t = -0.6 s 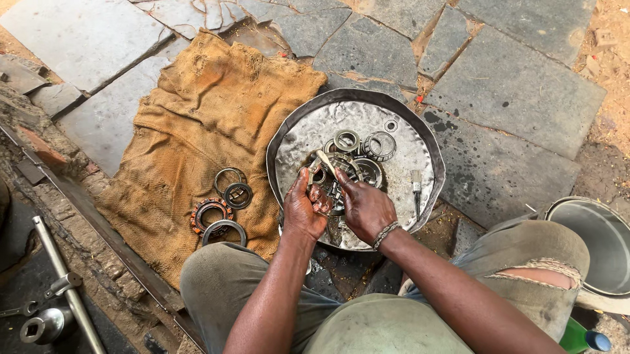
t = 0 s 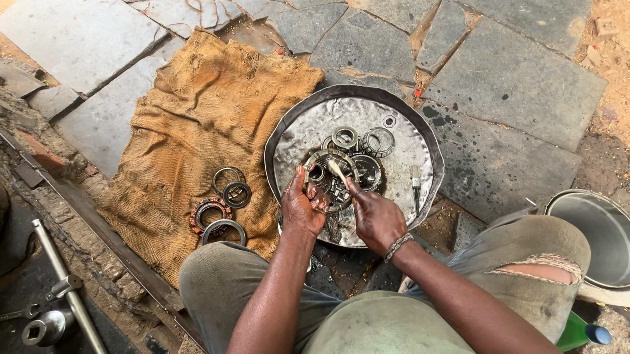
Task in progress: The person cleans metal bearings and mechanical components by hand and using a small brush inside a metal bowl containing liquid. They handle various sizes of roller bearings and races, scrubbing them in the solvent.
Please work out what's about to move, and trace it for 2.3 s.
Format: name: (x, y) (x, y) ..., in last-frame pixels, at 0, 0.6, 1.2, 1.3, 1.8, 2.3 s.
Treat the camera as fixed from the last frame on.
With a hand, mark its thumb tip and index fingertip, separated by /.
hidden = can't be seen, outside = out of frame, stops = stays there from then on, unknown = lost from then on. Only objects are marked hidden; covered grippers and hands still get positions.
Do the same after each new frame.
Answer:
small cream-colored toothbrush: (339, 173) (334, 155) (341, 150) stops
right hand: (358, 203)/(348, 181) (349, 189)/(342, 167) (349, 178)/(348, 164) (349, 181)/(349, 163) (344, 185)/(346, 166) (348, 186)/(344, 166)

